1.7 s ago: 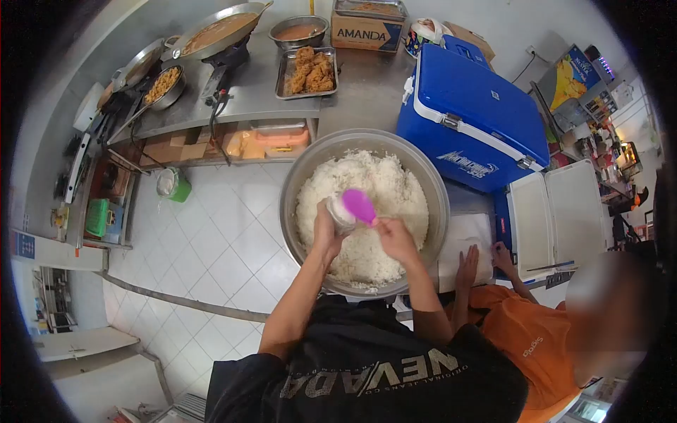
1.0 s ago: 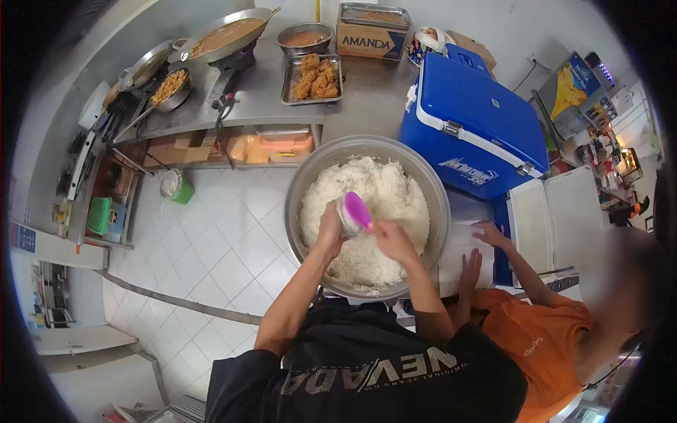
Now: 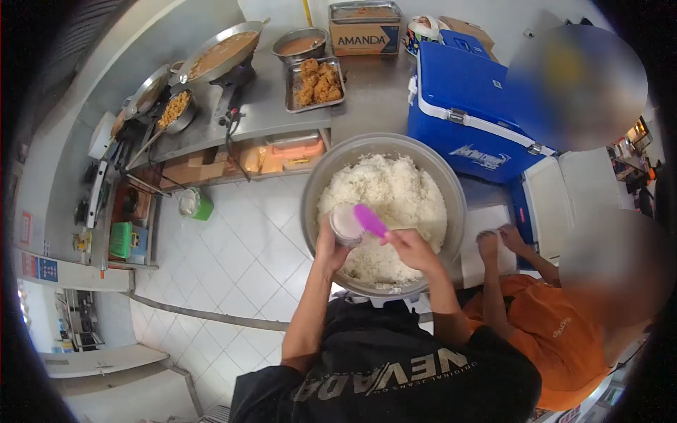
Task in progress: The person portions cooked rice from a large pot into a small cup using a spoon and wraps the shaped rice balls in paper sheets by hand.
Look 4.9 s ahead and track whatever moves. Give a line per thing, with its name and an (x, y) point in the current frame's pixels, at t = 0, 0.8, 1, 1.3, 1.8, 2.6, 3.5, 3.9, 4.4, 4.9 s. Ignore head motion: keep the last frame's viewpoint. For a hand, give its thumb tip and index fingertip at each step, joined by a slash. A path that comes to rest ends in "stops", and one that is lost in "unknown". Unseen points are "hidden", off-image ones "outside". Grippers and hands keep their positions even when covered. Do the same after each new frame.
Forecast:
purple plastic rice spoon: (370, 221) (435, 369) (414, 394) (419, 407) (429, 394) (407, 180) (371, 257) (386, 252) (372, 251) (393, 253)
small white cup: (347, 224) (432, 283) (468, 291) (486, 245) (477, 277) (317, 289) (310, 284) (310, 288) (308, 287) (298, 280)
left hand: (331, 211)/(350, 208) (417, 261)/(444, 273) (462, 269)/(478, 279) (495, 243)/(489, 237) (482, 283)/(473, 265) (296, 278)/(318, 277) (285, 274)/(311, 270) (284, 281)/(308, 275) (285, 280)/(309, 275) (274, 276)/(298, 268)
right hand: (389, 234)/(387, 241) (428, 377)/(422, 378) (408, 400)/(405, 398) (411, 411)/(404, 410) (426, 400)/(419, 400) (417, 188)/(419, 183) (387, 255)/(384, 255) (392, 252)/(391, 255) (390, 250)/(386, 246) (399, 252)/(392, 258)

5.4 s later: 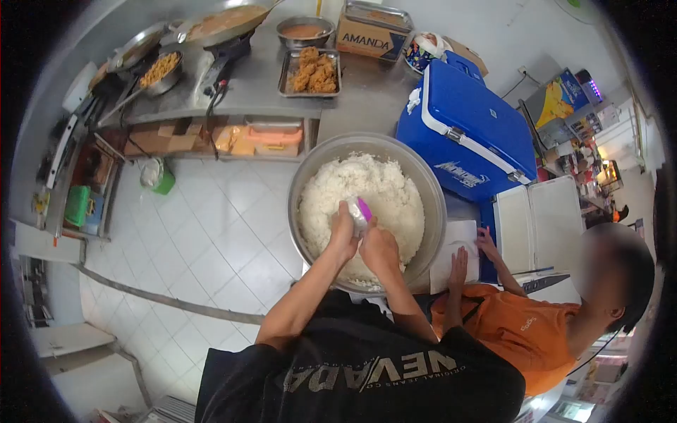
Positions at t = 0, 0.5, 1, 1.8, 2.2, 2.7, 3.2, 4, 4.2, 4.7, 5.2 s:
purple plastic rice spoon: (365, 209) (392, 213) (382, 214) (405, 344) (372, 386) (387, 389) (404, 392) (380, 182) (368, 187) (347, 240) (352, 255)
small white cup: (354, 215) (362, 212) (364, 215) (398, 281) (438, 307) (457, 256) (460, 274) (296, 285) (292, 280) stops
left hand: (343, 203)/(359, 204) (348, 194)/(368, 198) (358, 198)/(373, 203) (386, 253)/(410, 266) (435, 288)/(447, 301) (461, 252)/(456, 244) (458, 283)/(456, 265) (274, 272)/(295, 270) (271, 268)/(295, 264) (273, 268)/(295, 263) (268, 275)/(289, 268)
right hand: (369, 234)/(373, 220) (396, 231)/(392, 230) (389, 231)/(385, 237) (404, 357)/(395, 358) (365, 392)/(361, 396) (396, 393)/(390, 396) (402, 393)/(396, 395) (389, 196)/(391, 193) (379, 196)/(379, 196) (362, 246)/(355, 241) (372, 251)/(368, 253)

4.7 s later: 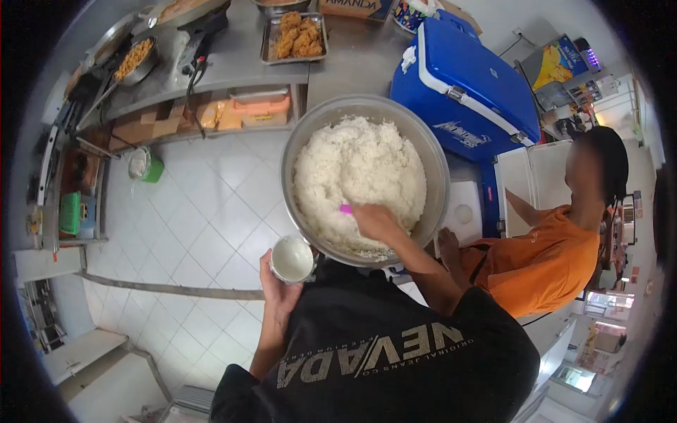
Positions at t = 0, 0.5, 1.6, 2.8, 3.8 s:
purple plastic rice spoon: (347, 209) (354, 225) (363, 186) (375, 181) (393, 183)
small white cup: (292, 260) (292, 263) (352, 188) stops
left hand: (272, 249)/(295, 241) (268, 256)/(289, 246) (342, 171)/(359, 175) (348, 168)/(365, 174) (347, 168)/(364, 172)
right hand: (364, 215)/(355, 209) (374, 219)/(370, 221) (367, 214)/(373, 193) (388, 209)/(391, 194) (402, 206)/(399, 202)

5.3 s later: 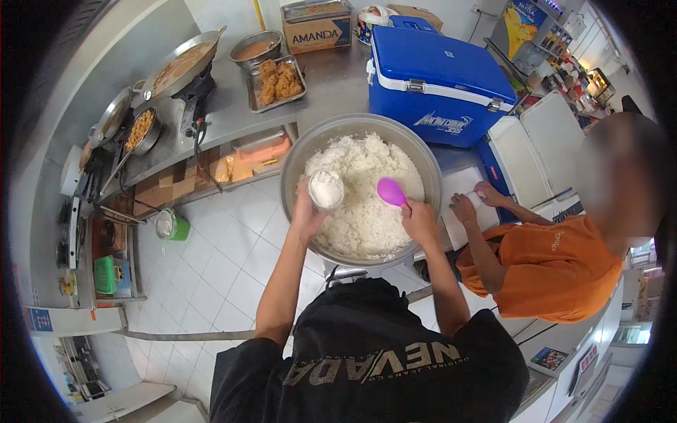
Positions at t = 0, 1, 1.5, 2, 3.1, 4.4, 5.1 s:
purple plastic rice spoon: (392, 192) (441, 295) (451, 327) (443, 274) (338, 163) (375, 211) (364, 184)
small white cup: (326, 190) (447, 241) (477, 195) (397, 289) (306, 267) (301, 247) (353, 192)
left hand: (309, 178)/(329, 173) (431, 225)/(454, 228) (486, 204)/(481, 188) (405, 290)/(392, 281) (281, 260)/(303, 251) (276, 246)/(298, 236) (339, 179)/(355, 179)
right hand: (400, 206)/(399, 206) (445, 311)/(438, 313) (457, 337)/(450, 342) (455, 289)/(448, 290) (350, 170)/(349, 171) (381, 211)/(380, 217) (383, 207)/(382, 191)

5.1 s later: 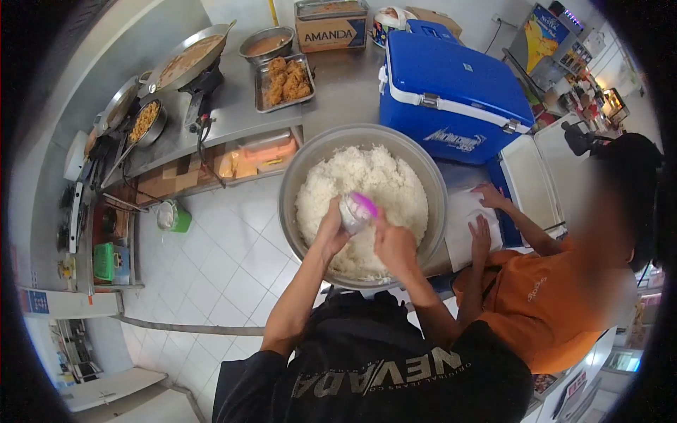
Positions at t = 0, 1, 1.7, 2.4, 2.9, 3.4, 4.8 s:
purple plastic rice spoon: (365, 205) (357, 224) (366, 213) (363, 213) (366, 228) (437, 324) (385, 318)
small white cup: (353, 213) (339, 223) (340, 222) (348, 214) (338, 227) (421, 273) (315, 320)
left hand: (339, 197)/(356, 199) (330, 203)/(346, 204) (329, 204)/(346, 205) (334, 201)/(351, 199) (322, 209)/(342, 206) (405, 253)/(433, 259) (322, 318)/(316, 311)
right hand: (383, 231)/(384, 214) (373, 238)/(371, 232) (394, 235)/(385, 215) (374, 230)/(371, 233) (386, 239)/(392, 244) (439, 339)/(431, 340) (400, 328)/(394, 331)

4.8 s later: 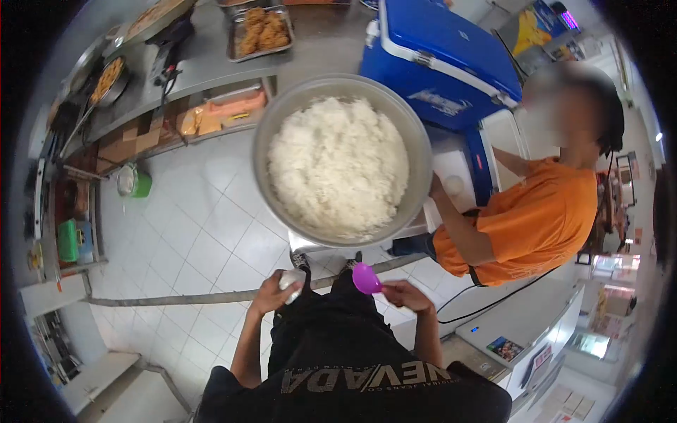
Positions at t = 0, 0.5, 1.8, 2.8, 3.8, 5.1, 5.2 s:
purple plastic rice spoon: (367, 279) (301, 131) (335, 220) (360, 190) (369, 153) (409, 269) (404, 290)
small white cup: (292, 283) (269, 240) (260, 242) (283, 214) (327, 164) (347, 257) (363, 272)
left hand: (300, 282)/(292, 273) (241, 236)/(267, 226) (232, 243)/(255, 229) (256, 217)/(278, 199) (310, 150)/(329, 146) (327, 234)/(358, 238) (348, 248)/(376, 255)
right hand: (384, 290)/(377, 293) (316, 133)/(323, 134) (353, 207)/(355, 207) (369, 186)/(370, 189) (376, 175)/(371, 180) (410, 287)/(405, 284) (405, 305)/(401, 304)

